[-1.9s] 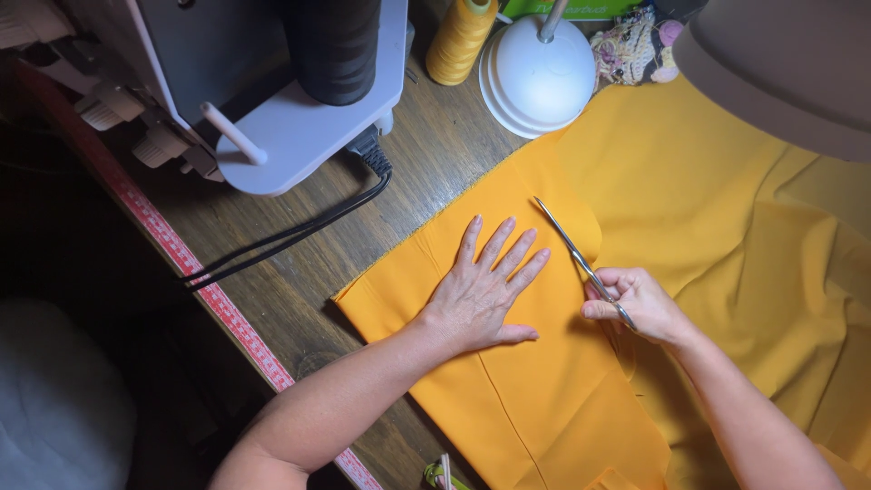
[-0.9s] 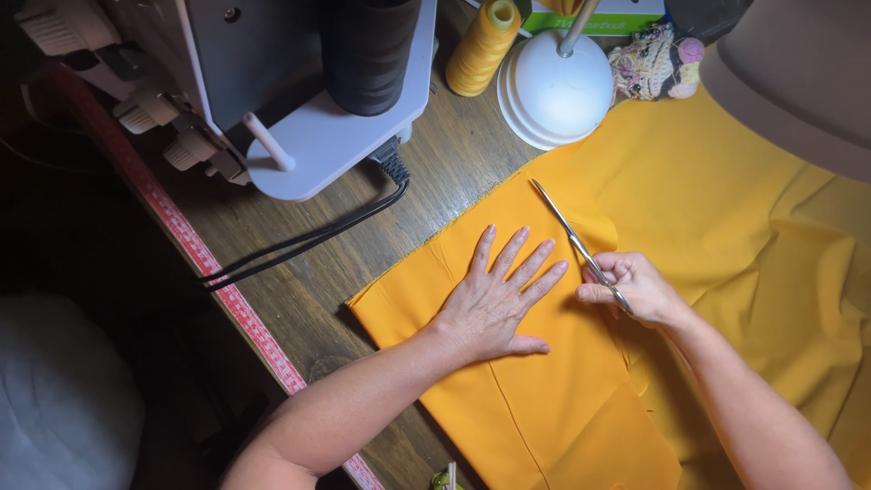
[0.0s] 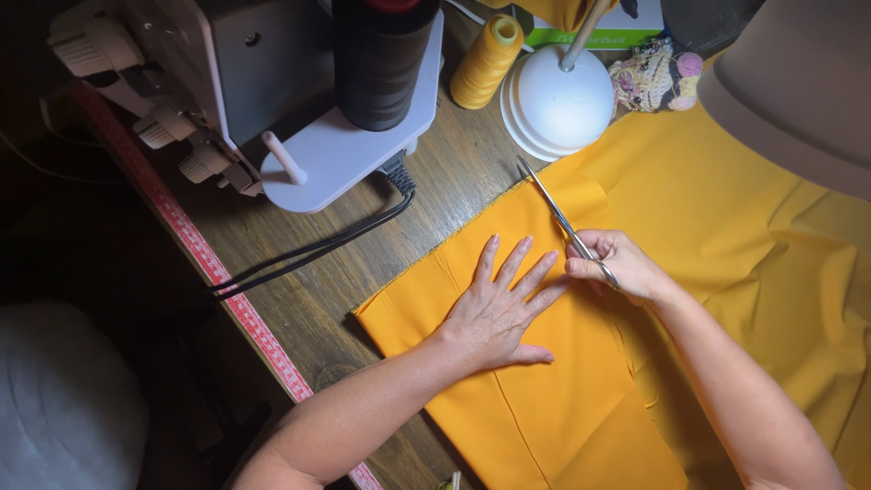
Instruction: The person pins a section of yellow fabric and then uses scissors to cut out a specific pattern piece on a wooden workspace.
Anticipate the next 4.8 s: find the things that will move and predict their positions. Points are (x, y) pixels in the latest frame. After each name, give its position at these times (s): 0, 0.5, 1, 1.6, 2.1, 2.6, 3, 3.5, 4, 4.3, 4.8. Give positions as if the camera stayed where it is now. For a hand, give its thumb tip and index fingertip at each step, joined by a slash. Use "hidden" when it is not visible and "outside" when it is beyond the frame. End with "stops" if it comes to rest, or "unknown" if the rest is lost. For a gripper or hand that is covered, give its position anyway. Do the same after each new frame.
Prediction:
metal scissors: (572, 234) (567, 236) outside outside outside outside outside stops
yellow fabric pattern piece: (528, 367) (528, 367) (538, 427) (514, 446) (525, 480) (514, 460) (514, 460) (506, 470) (519, 461) (510, 458) (515, 464)
left hand: (552, 361)/(570, 278) (553, 362)/(566, 279) (542, 387)/(551, 304) (515, 396)/(530, 315) outside outside outside outside outside outside outside
right hand: (559, 269)/(572, 267) (554, 270)/(568, 265) (638, 486)/outside outside outside outside outside outside outside outside outside

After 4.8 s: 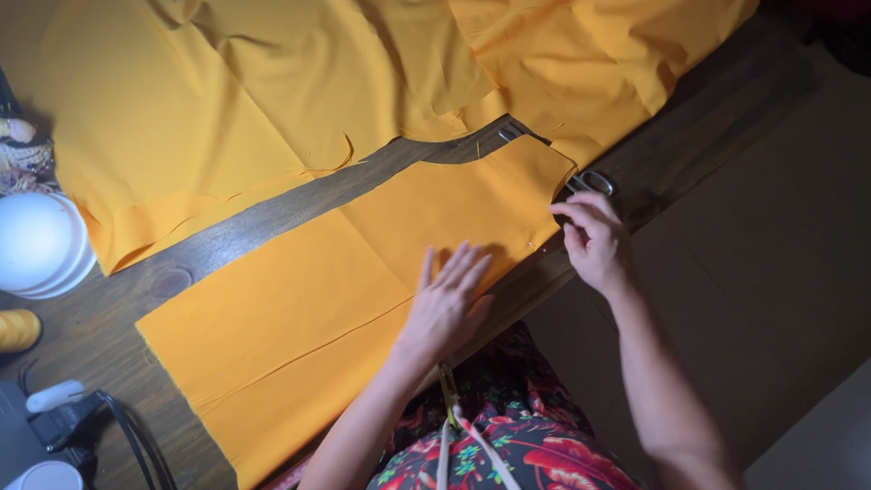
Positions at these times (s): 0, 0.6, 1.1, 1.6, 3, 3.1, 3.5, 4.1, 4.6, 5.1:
yellow fabric pattern piece: (354, 299) (370, 288) (378, 289) (394, 277) (354, 313) (347, 317) stops
long yellow fabric scrap: (129, 234) (129, 234) (129, 234) (129, 234) (129, 234) (129, 234) (129, 234) (129, 234) (129, 234) (162, 218)
thin yellow fabric strip: (343, 155) (343, 155) (343, 155) (343, 155) (343, 155) (343, 155) (343, 155) (348, 166) (317, 220) (347, 193)
left hand: (490, 301)/(493, 259) (503, 238)/(504, 232) (530, 255)/(510, 221) (542, 264)/(541, 231) (477, 310)/(442, 264) (476, 312)/(442, 268) (366, 417)/(312, 385) (309, 435)/(271, 412) (248, 298)/(176, 257) (150, 241)/(148, 249)
right hand: (562, 229)/(551, 213) (543, 210)/(539, 197) (535, 205)/(533, 202) (580, 194)/(582, 185) (519, 200)/(523, 164) (519, 206)/(522, 169) (538, 232)/(543, 207) (340, 186)/(335, 160) (328, 277)/(336, 274) (356, 203)/(347, 179)

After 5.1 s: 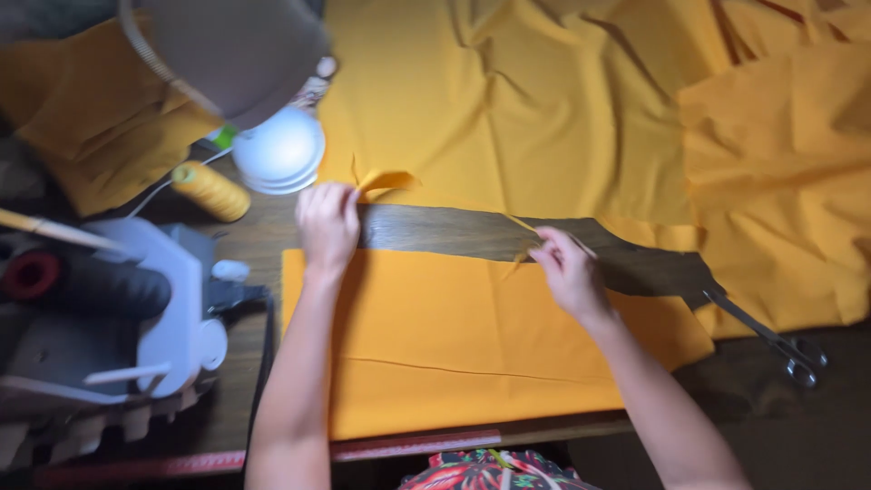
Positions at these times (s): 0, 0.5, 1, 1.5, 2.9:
metal scissors: (770, 338) (770, 338) (770, 338) (844, 377) (632, 389)
long yellow fabric scrap: (378, 184) (489, 306) (545, 313) (610, 265) (351, 438)
left hand: (360, 197)/(355, 202) (482, 292)/(485, 290) (530, 304)/(535, 283) (685, 241)/(665, 218) (327, 438)/(332, 432)
right hand: (533, 255)/(537, 232) (507, 302)/(501, 305) (717, 266)/(722, 242) (815, 404)/(817, 379) (655, 414)/(649, 370)

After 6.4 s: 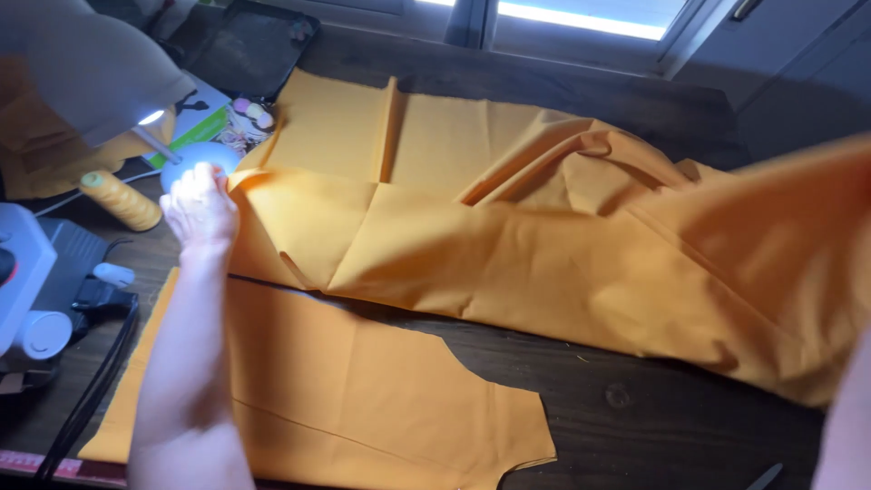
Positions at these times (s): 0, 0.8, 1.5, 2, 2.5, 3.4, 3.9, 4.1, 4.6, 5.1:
large yellow fabric sheet: (558, 238) (555, 252) (529, 268) (510, 266) (485, 222) (514, 238) (529, 245) (526, 247) (501, 244) (488, 230)
left hand: (230, 183)/(217, 178) (271, 297)/(280, 296) (302, 235)/(282, 213) (271, 244)/(256, 241) (204, 198)/(191, 200) (188, 268)/(183, 266) (217, 275)/(195, 255) (315, 294)/(296, 254) (344, 321)/(332, 275) (382, 188)/(364, 159)

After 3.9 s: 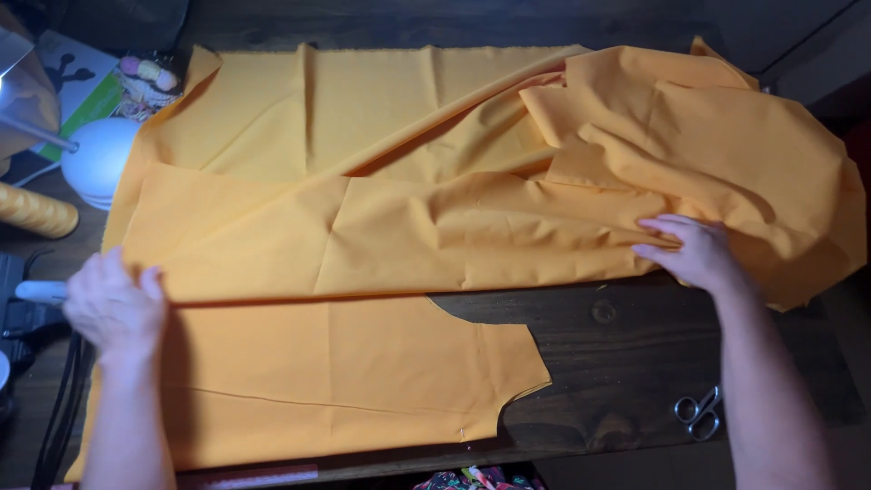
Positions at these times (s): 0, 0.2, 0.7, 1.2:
large yellow fabric sheet: (483, 177) (482, 180) (459, 180) (445, 170)
left hand: (153, 271)/(120, 254) (268, 270)/(237, 232) (305, 293)/(280, 247) (317, 141)/(289, 109)
right hand: (638, 251)/(642, 223) (609, 225)/(618, 206) (617, 191)/(621, 195) (526, 144)/(550, 115)

